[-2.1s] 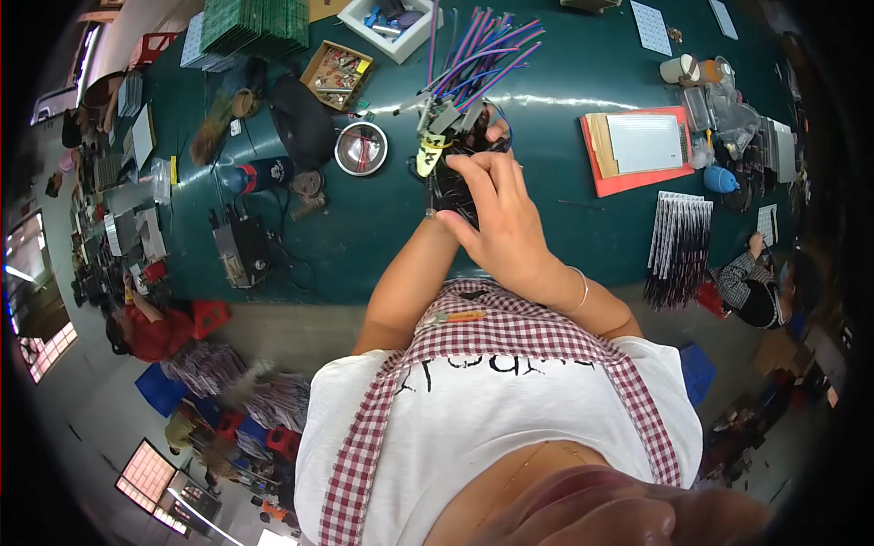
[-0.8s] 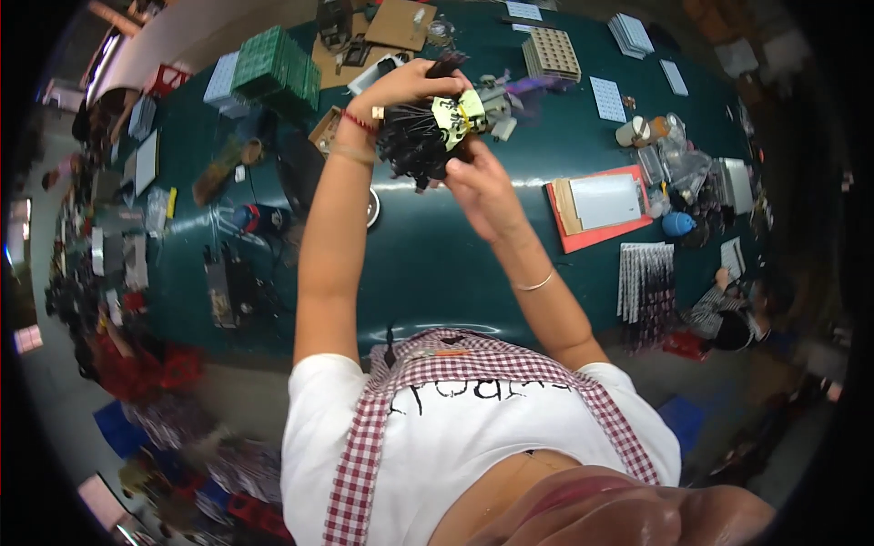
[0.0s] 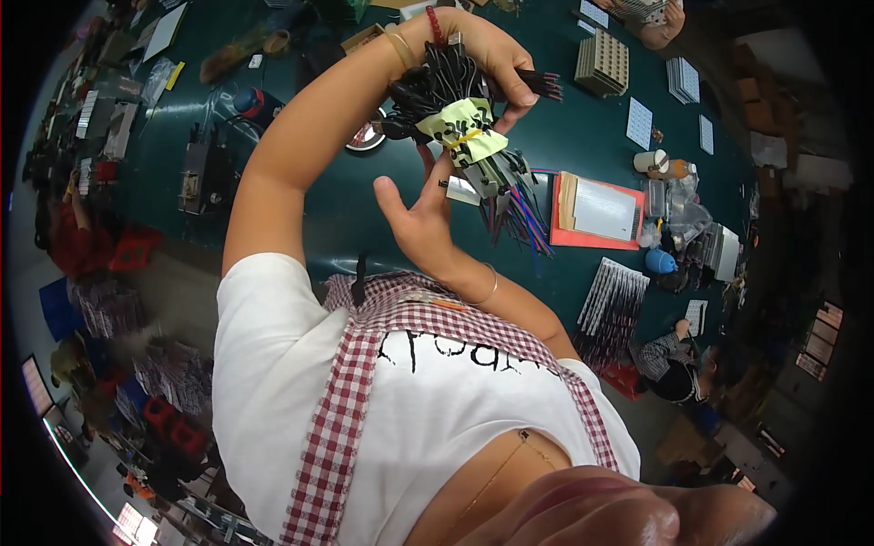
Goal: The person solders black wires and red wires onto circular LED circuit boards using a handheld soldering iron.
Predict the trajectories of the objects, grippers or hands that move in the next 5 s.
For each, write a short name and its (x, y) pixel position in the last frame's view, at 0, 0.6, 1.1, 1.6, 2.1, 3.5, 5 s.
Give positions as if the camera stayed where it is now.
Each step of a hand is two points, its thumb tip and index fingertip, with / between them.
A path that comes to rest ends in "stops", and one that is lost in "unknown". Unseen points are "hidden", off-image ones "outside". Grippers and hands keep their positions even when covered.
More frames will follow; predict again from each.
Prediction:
cable bundle with yellow label: (462, 130) (516, 127) (514, 134) (503, 143) (494, 144) (467, 204) (398, 209)
small bunch of black and red wires: (535, 83) (500, 84) (500, 89) (504, 96) (495, 101) (304, 248) (212, 327)
left hand: (533, 114)/(502, 122) (493, 125)/(504, 83) (502, 122)/(493, 92) (508, 123)/(489, 115) (501, 126)/(485, 122) (314, 238)/(324, 239) (208, 316)/(212, 320)
right hand: (380, 185)/(437, 136) (502, 145)/(516, 125) (510, 140)/(514, 124) (495, 151)/(497, 133) (486, 154)/(488, 140) (478, 222)/(474, 198) (399, 273)/(398, 271)

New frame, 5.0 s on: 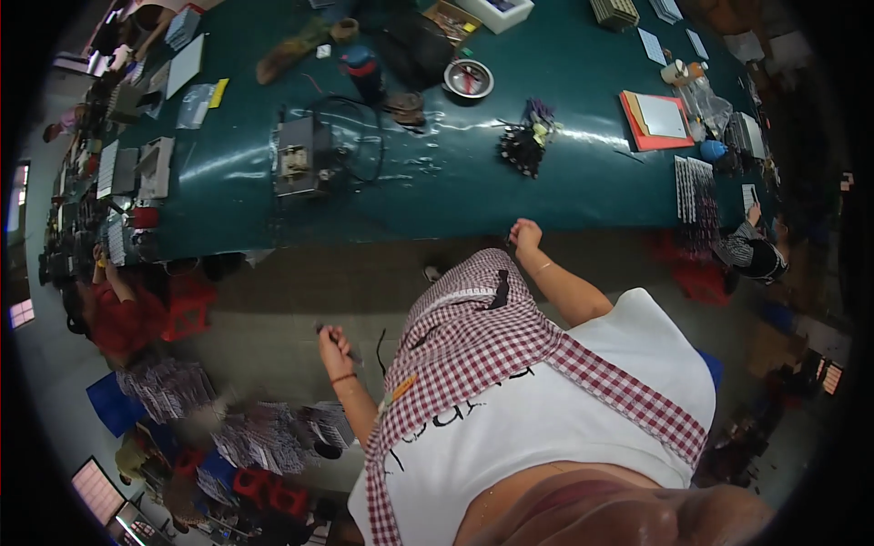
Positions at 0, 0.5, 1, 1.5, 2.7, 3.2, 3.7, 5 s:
small bunch of black and red wires: (332, 337) (354, 392) (265, 401) (240, 428) (152, 425) (132, 422) (108, 397) (94, 376)
left hand: (325, 326)/(331, 329) (343, 386)/(348, 388) (258, 398)/(262, 399) (233, 430)/(235, 430) (149, 420)/(150, 420) (129, 418)/(130, 418) (105, 394)/(106, 394) (93, 372)/(94, 374)
right hand: (520, 220)/(518, 218) (422, 239)/(425, 242) (339, 263)/(337, 262) (202, 348)/(206, 348) (132, 377)/(137, 380) (119, 363)/(123, 364) (112, 341)/(115, 342) (121, 327)/(123, 329)

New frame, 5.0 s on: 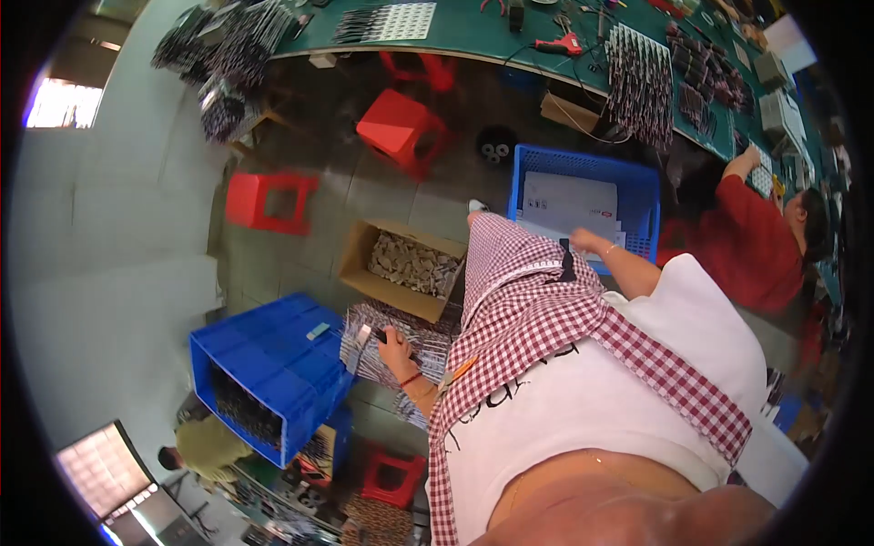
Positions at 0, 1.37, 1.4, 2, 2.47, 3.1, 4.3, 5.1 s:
small bunch of black and red wires: (386, 337) (357, 35) (357, 36) (373, 30) (376, 32) (378, 26) (396, 13) (398, 14)
red soldering gun: (564, 44) (573, 42) (573, 40) (592, 31) (517, 20) outside outside (393, 1)
left hand: (387, 325)/(392, 332) (368, 36)/(365, 41) (364, 34)/(360, 38) (378, 30)/(377, 28) (377, 34)/(376, 30) (377, 27)/(375, 24) (394, 16)/(393, 16) (395, 16)/(394, 17)
right hand: (569, 243)/(572, 247) (578, 70)/(580, 78) (582, 70)/(581, 74) (619, 71)/(618, 70) (545, 60)/(560, 54) (465, 18)/(462, 17) (408, 33)/(411, 36) (407, 38)/(412, 38)

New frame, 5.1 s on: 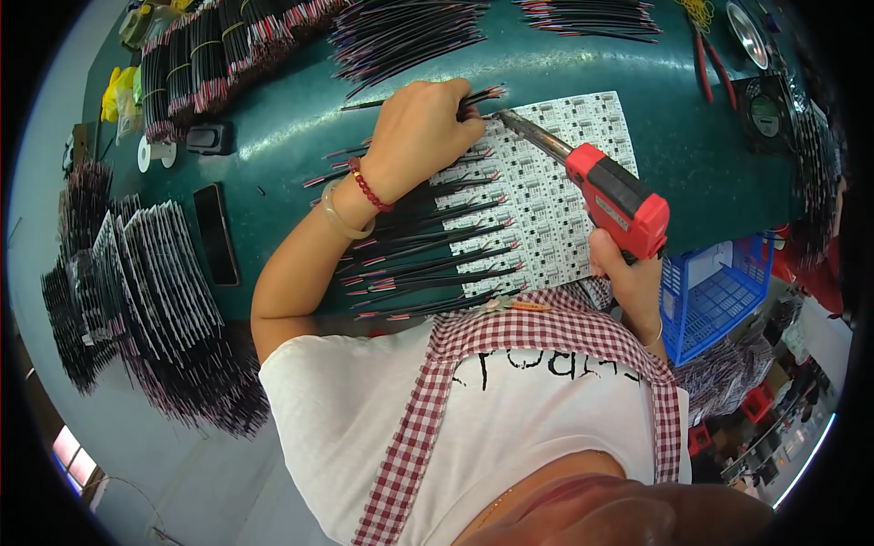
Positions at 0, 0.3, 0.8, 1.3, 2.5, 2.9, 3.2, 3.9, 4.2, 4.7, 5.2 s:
small bunch of black and red wires: (472, 101) (473, 100) (474, 100) (479, 103) (448, 74) (468, 110) (477, 130) (481, 130) stops
red soldering gun: (621, 202) (625, 199) (643, 202) (625, 206) (659, 223) (654, 222) (641, 229) (622, 237) (619, 239) (629, 237) (629, 238)
left hand: (469, 116)/(459, 114) (472, 116)/(459, 115) (470, 115)/(459, 111) (473, 116)/(462, 111) (447, 99)/(439, 89) (475, 124)/(459, 111) (478, 136)/(470, 126) stops
right hand: (588, 237)/(593, 227) (590, 233)/(596, 221) (604, 233)/(607, 222) (592, 239)/(592, 231) (636, 247)/(617, 217) (635, 247)/(613, 221) (612, 256)/(600, 231) (586, 267)/(591, 246) (582, 273)/(591, 247) (591, 266)/(596, 240) (597, 265)/(596, 238)

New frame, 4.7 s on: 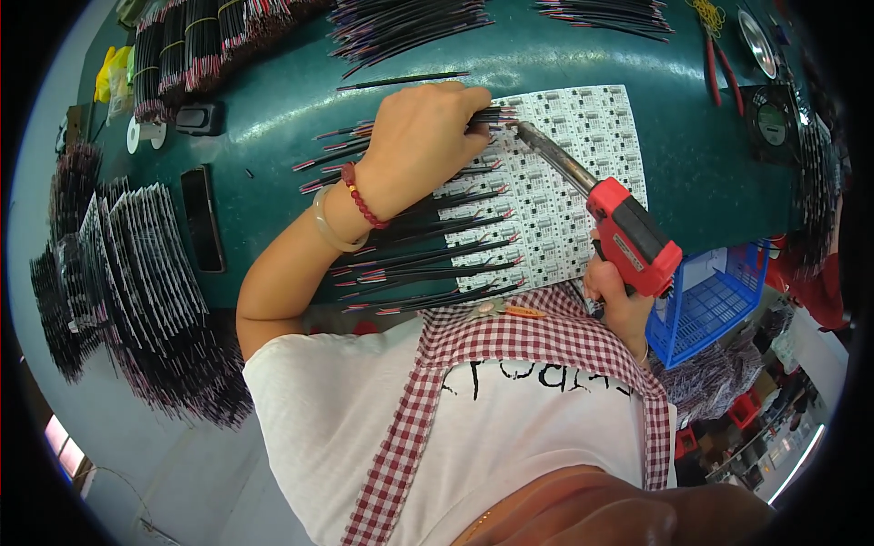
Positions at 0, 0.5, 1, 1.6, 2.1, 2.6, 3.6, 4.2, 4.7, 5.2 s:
small bunch of black and red wires: (488, 115) (488, 117) (492, 122) (493, 124) (495, 125) (485, 105) (491, 136) stops
red soldering gun: (632, 238) (632, 238) (630, 242) (642, 238) (643, 236) (653, 242) (627, 250) (630, 255) stops
left hand: (473, 126)/(467, 118) (478, 122)/(468, 115) (482, 130)/(475, 117) (481, 135)/(476, 117) (482, 132)/(476, 119) (479, 126)/(468, 110) (493, 144)/(476, 136) (486, 146)/(474, 141) (490, 144)/(469, 140) (495, 143)/(473, 140)
right hand: (592, 266)/(598, 239) (598, 265)/(597, 237) (595, 267)/(592, 255) (613, 263)/(604, 232) (607, 262)/(600, 235) (627, 267)/(613, 235) (596, 277)/(591, 257) stops

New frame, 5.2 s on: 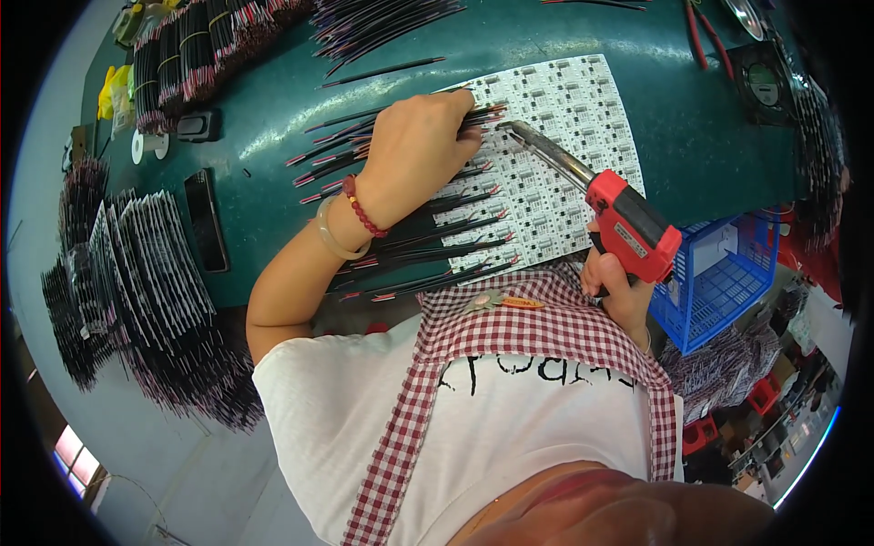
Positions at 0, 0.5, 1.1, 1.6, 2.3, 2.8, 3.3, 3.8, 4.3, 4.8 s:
small bunch of black and red wires: (475, 116) (478, 118) (486, 124) (466, 136) (456, 134) (377, 140) (363, 192) (408, 160) (455, 140) (470, 139)
red soldering gun: (632, 227) (626, 228) (637, 230) (664, 224) (676, 220) (689, 235) (689, 225) (689, 224) (646, 235) (627, 243)
left hand: (476, 123)/(454, 122) (475, 128)/(459, 119) (473, 134)/(462, 125) (465, 145)/(453, 132) (456, 138)/(454, 121) (362, 155)/(364, 142) (372, 192)/(357, 185) (419, 163)/(409, 149) (463, 150)/(449, 137) (466, 149)/(454, 139)
right hand: (596, 256)/(592, 230) (592, 261)/(587, 236) (604, 260)/(596, 227) (644, 245)/(628, 215) (662, 238)/(636, 211) (676, 250)/(644, 221) (676, 246)/(643, 216) (680, 251)/(644, 215) (626, 268)/(606, 235) (597, 276)/(590, 254)

